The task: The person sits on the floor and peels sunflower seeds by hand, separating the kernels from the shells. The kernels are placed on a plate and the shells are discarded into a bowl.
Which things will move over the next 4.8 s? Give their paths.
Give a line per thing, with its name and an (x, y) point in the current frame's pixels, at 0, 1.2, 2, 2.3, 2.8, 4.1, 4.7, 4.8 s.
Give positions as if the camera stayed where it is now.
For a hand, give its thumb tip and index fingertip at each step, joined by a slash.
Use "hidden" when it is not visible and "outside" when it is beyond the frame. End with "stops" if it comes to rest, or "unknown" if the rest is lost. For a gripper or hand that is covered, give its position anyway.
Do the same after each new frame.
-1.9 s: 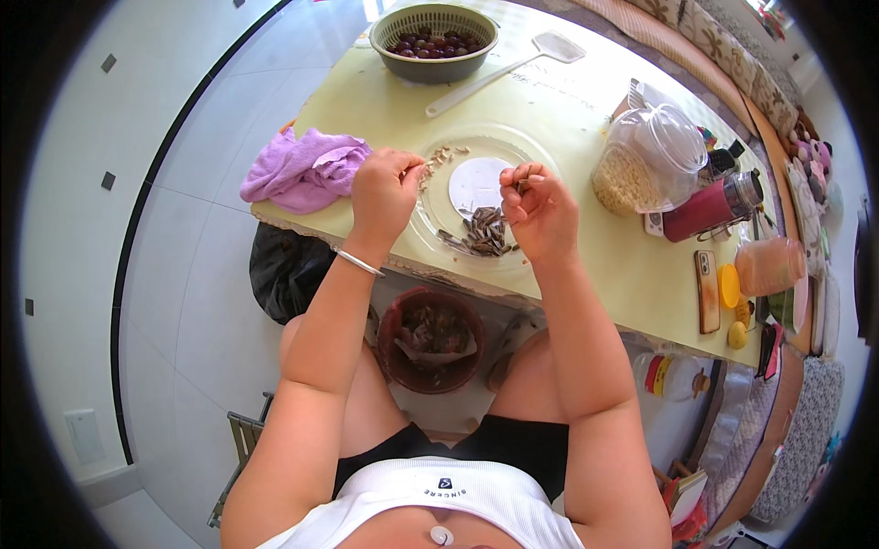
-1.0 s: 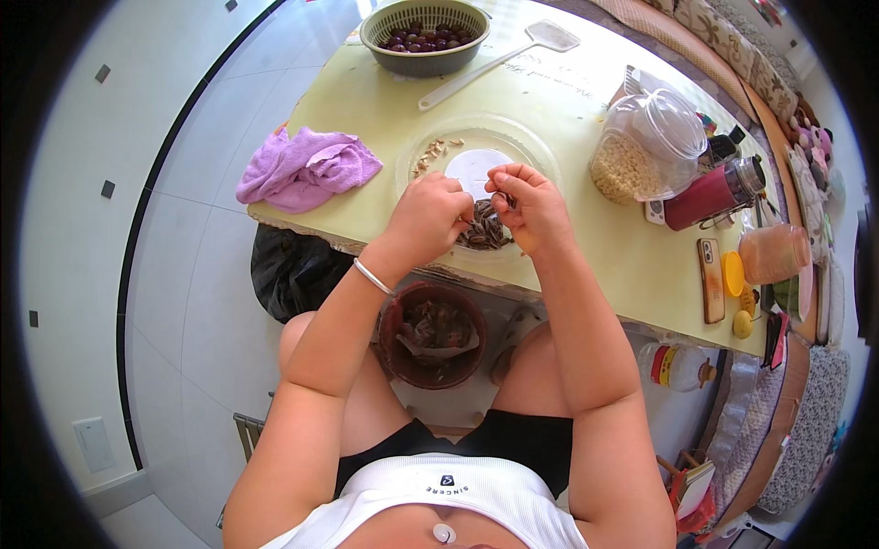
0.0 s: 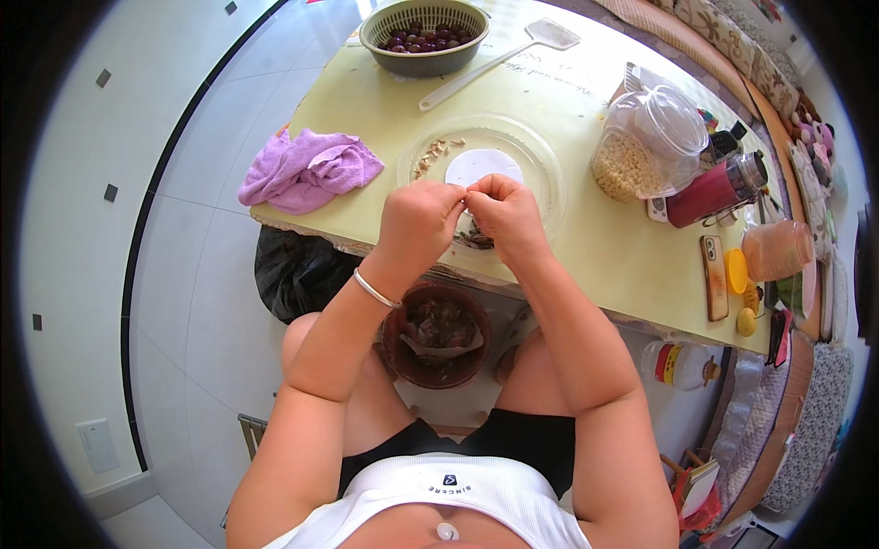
striped sunflower seed: (464, 196) (467, 194) (454, 178) hidden hidden hidden hidden hidden
striped sunflower seed: hidden hidden hidden hidden (478, 205) (466, 194) stops
left hand: (462, 203)/(464, 193) (460, 194)/(463, 186) (445, 178)/(442, 174) (465, 191)/(475, 175) (468, 208)/(474, 200) (460, 200)/(464, 185) (462, 196)/(466, 184) (462, 193)/(465, 185)
right hand: (467, 196)/(470, 200) (473, 194)/(480, 195) (485, 181)/(475, 190) (505, 165)/(493, 178) (519, 158)/(512, 155) (469, 194)/(471, 196) stops

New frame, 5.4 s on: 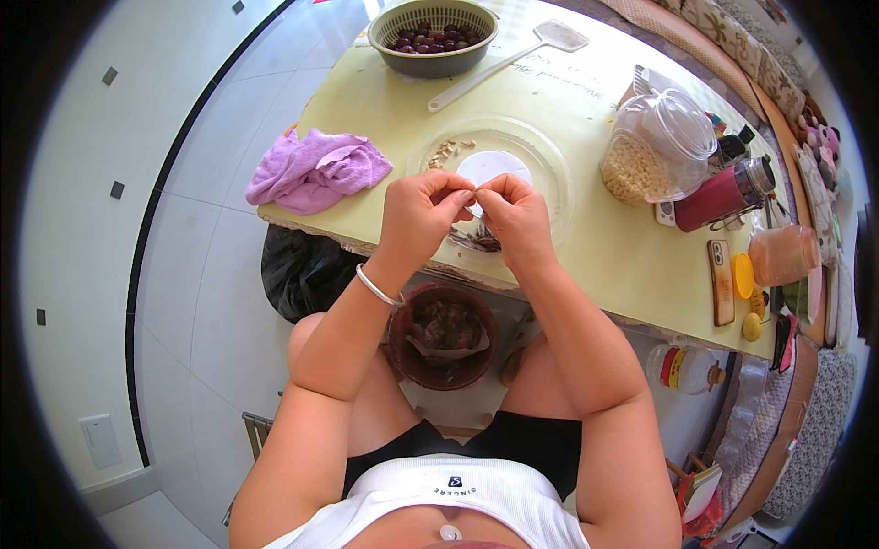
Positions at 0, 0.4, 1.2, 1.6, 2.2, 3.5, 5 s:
handful of sunflower seed shells: hidden hidden (485, 213) hidden hidden hidden (507, 197)
striped sunflower seed: hidden hidden hidden hidden (453, 234) (475, 190) (435, 164)
left hand: (467, 192)/(472, 189) (465, 196)/(473, 186) (473, 185)/(478, 181) (432, 173)/(433, 162) (448, 224)/(441, 219) (467, 199)/(471, 190) (430, 168)/(427, 161)
right hand: (482, 194)/(481, 199) (480, 193)/(479, 198) (496, 186)/(485, 186) (545, 151)/(537, 160) (537, 154)/(527, 154) (474, 191)/(476, 196) (513, 165)/(508, 181)

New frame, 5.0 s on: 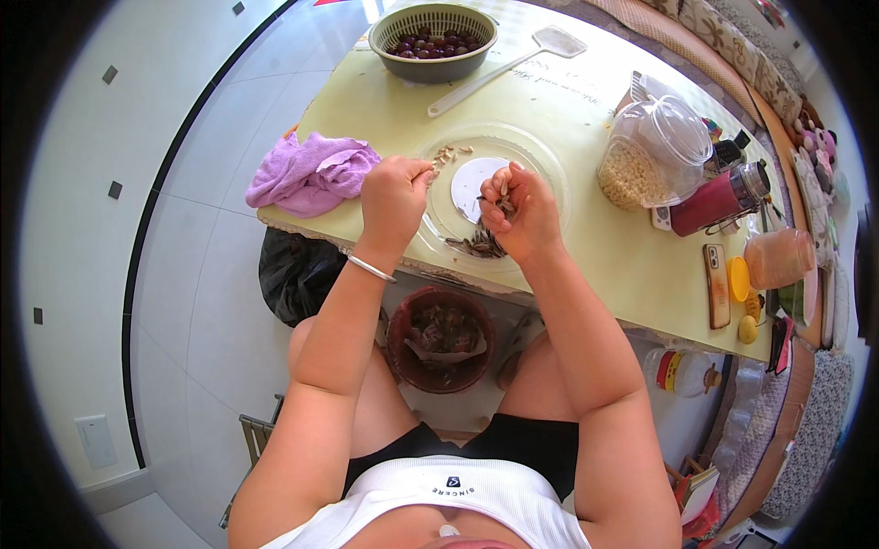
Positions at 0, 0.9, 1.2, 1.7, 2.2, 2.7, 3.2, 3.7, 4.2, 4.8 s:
handful of sunflower seed shells: (505, 202) (504, 203) (513, 202) (528, 202) hidden hidden hidden hidden hidden (519, 195)
striped sunflower seed: hidden hidden (484, 212) (478, 195) (475, 191) (465, 195) (469, 200) (474, 196) (472, 196) (438, 166)
left hand: (429, 173)/(426, 165) (485, 202)/(491, 189) (480, 218)/(484, 204) (478, 202)/(486, 192) (468, 200)/(474, 187) (463, 204)/(469, 192) (466, 203)/(471, 190) (472, 203)/(475, 184) (467, 195)/(469, 184) (431, 172)/(436, 164)
right hand: (511, 170)/(506, 186) (515, 164)/(509, 180) (584, 144)/(575, 158) (514, 174)/(508, 180) (481, 190)/(481, 195) (469, 197)/(472, 203) (474, 198)/(477, 200) (480, 195)/(484, 196) (482, 193)/(485, 194) (524, 177)/(520, 179)

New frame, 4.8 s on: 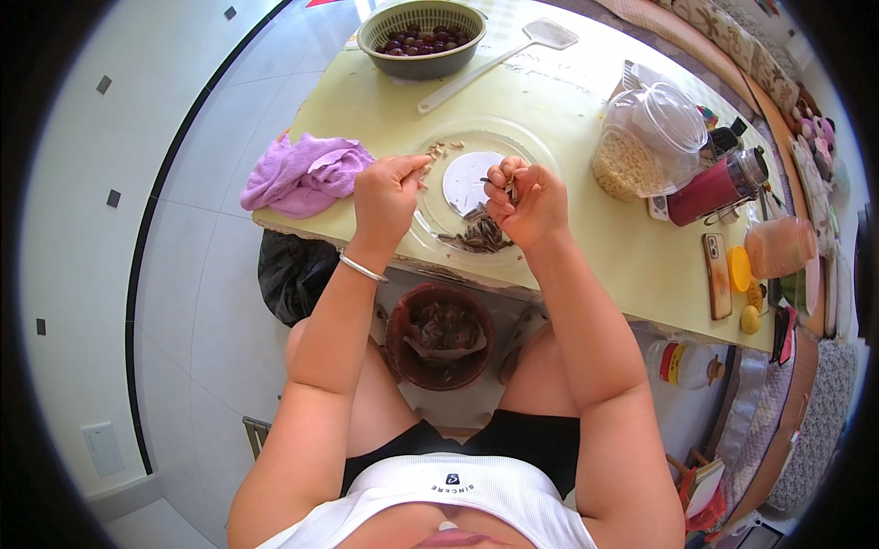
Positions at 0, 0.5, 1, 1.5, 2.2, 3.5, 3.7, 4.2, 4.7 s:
handful of sunflower seed shells: (511, 188) (489, 223) hidden hidden hidden hidden hidden hidden hidden
striped sunflower seed: hidden hidden hidden hidden (467, 193) (463, 188) (462, 190) (442, 175) hidden
left hand: (422, 169)/(427, 160) (443, 218)/(442, 211) (439, 246)/(436, 241) (443, 229)/(438, 226) (462, 198)/(465, 184) (457, 190)/(461, 173) (458, 194)/(465, 178) (438, 174)/(440, 168) (464, 194)/(470, 182)
right hand: (516, 171)/(511, 172) (478, 203)/(476, 212) (444, 364)/(434, 356) (427, 355)/(423, 348) (474, 194)/(471, 198) (481, 187)/(482, 185) (472, 188)/(469, 190) (484, 180)/(482, 181) (488, 170)/(470, 185)

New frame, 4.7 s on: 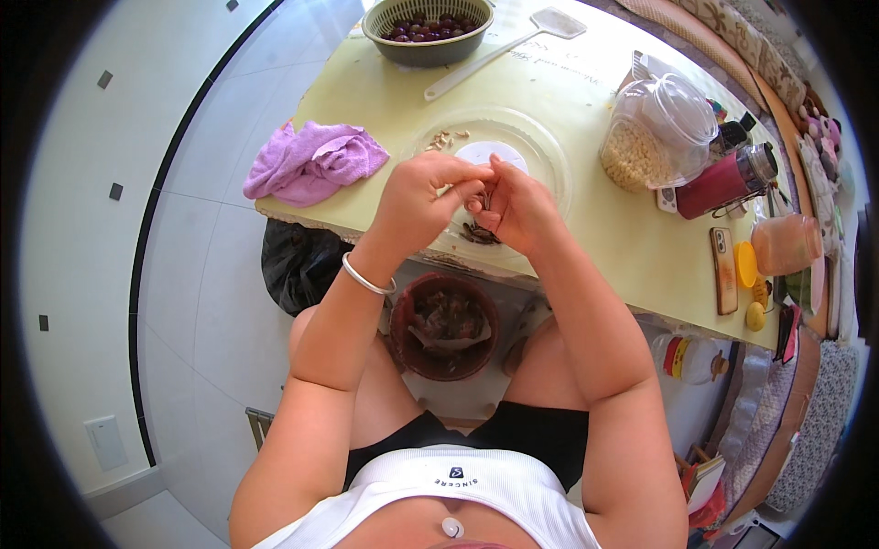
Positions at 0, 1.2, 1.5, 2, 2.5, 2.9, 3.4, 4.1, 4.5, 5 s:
handful of sunflower seed shells: (485, 200) (521, 190) (502, 204) hidden hidden hidden hidden (529, 184) (528, 184) (516, 192)
striped sunflower seed: hidden (494, 193) (478, 170) (477, 185) (470, 184) (473, 179) (469, 175) hidden hidden hidden
left hand: (473, 181)/(479, 169) (483, 198)/(491, 188) (470, 173)/(475, 163) (468, 188)/(478, 175) (466, 190)/(472, 175) (469, 186)/(469, 168) (468, 178)/(466, 162) (459, 205)/(458, 200) (443, 186)/(447, 179) (461, 212)/(470, 208)
right hand: (497, 157)/(479, 172) (510, 163)/(501, 167) (485, 176)/(483, 180) (480, 183)/(480, 185) (480, 185)/(483, 188) (480, 181)/(488, 184) (483, 181)/(486, 182) (523, 158)/(513, 158) (521, 160)/(513, 160) (508, 166)/(499, 169)

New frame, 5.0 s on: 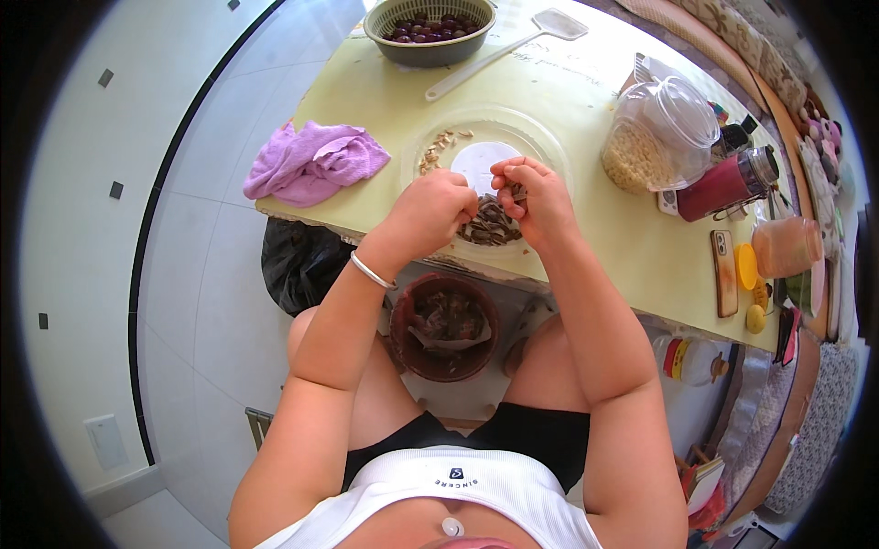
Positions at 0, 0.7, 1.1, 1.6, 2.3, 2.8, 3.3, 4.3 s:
striped sunflower seed: (472, 217) (476, 184) (476, 184) (478, 182) (468, 181) (457, 165) hidden hidden
left hand: (462, 214)/(471, 210) (472, 193)/(475, 181) (474, 192)/(478, 178) (469, 181)/(473, 176) (462, 175)/(464, 172) (455, 165)/(456, 163) (424, 156)/(426, 153) (476, 204)/(483, 198)
right hand: (508, 168)/(499, 171) (477, 182)/(480, 188) (483, 186)/(490, 189) (483, 182)/(485, 183) (477, 183)/(477, 179) (475, 181)/(477, 182) (500, 178)/(499, 173) (534, 151)/(520, 160)

